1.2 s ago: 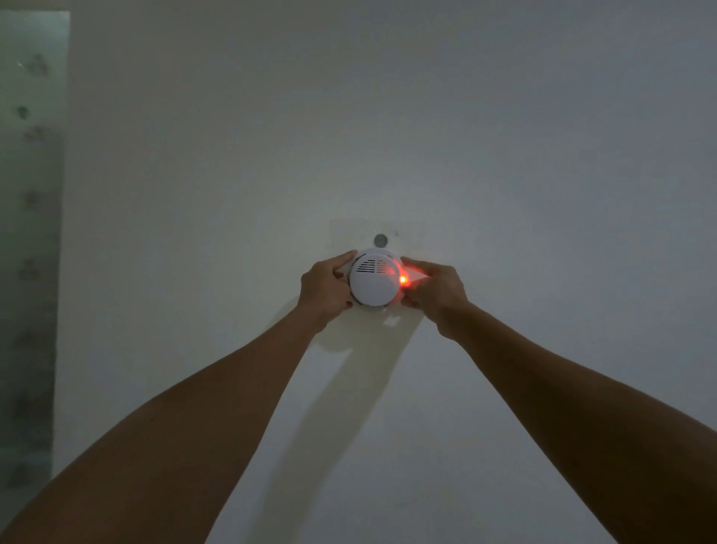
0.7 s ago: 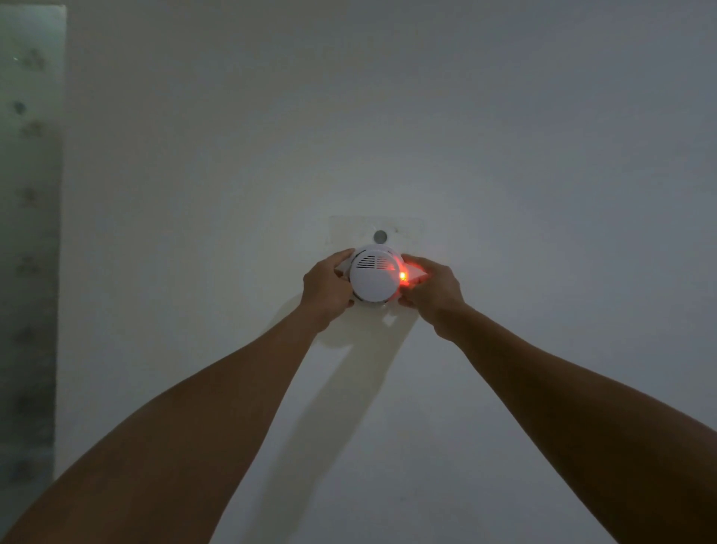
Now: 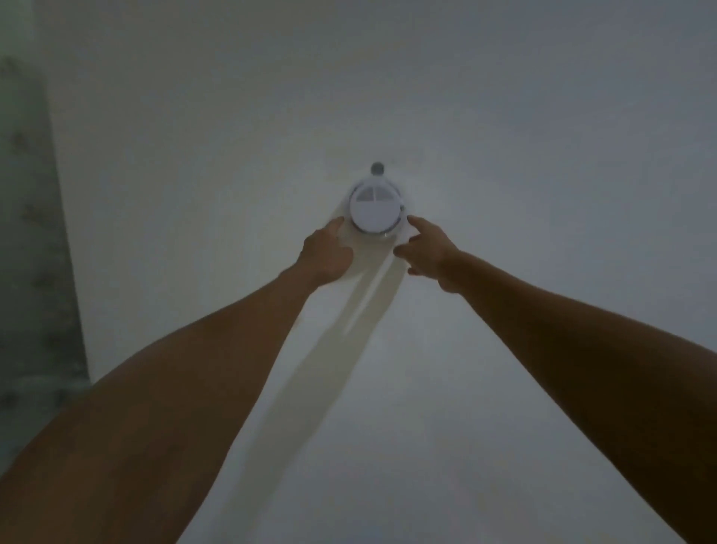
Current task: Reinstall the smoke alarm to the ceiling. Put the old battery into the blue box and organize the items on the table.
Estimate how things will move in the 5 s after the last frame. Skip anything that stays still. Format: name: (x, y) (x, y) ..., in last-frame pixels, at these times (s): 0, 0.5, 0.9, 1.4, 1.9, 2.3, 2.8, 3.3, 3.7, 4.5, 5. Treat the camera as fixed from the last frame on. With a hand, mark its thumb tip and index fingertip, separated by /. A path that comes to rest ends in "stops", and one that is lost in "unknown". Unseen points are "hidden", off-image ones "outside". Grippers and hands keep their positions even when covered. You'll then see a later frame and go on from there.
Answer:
left hand: (348, 248)/(338, 217) (368, 403)/(354, 363) outside/(352, 510) outside outside outside outside outside outside outside outside
right hand: (396, 248)/(400, 226) (405, 404)/(414, 359) outside/(413, 512) outside outside outside outside outside outside outside outside

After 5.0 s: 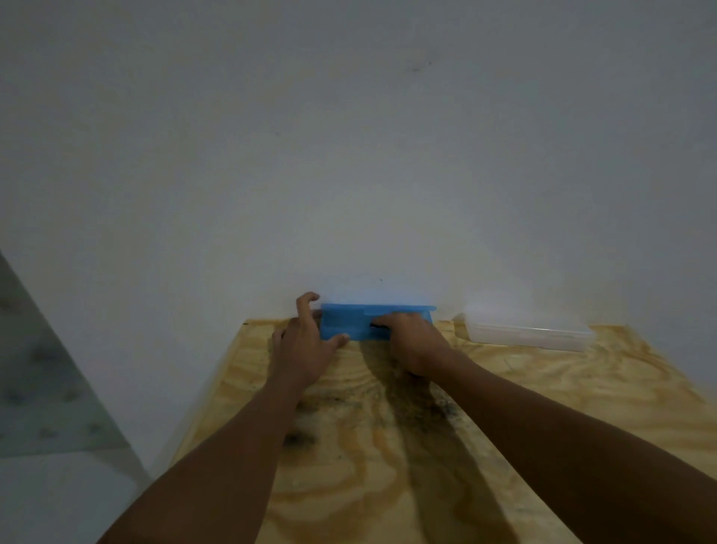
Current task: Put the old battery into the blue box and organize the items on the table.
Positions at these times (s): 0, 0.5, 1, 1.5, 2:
left hand: (348, 333)/(318, 299) (346, 328)/(333, 310) (348, 331)/(335, 310) (456, 323)/(468, 298) (486, 325)/(490, 309)
right hand: (396, 334)/(374, 319) (410, 323)/(401, 312) (419, 337)/(402, 316) (523, 321)/(516, 301) (554, 333)/(551, 316)

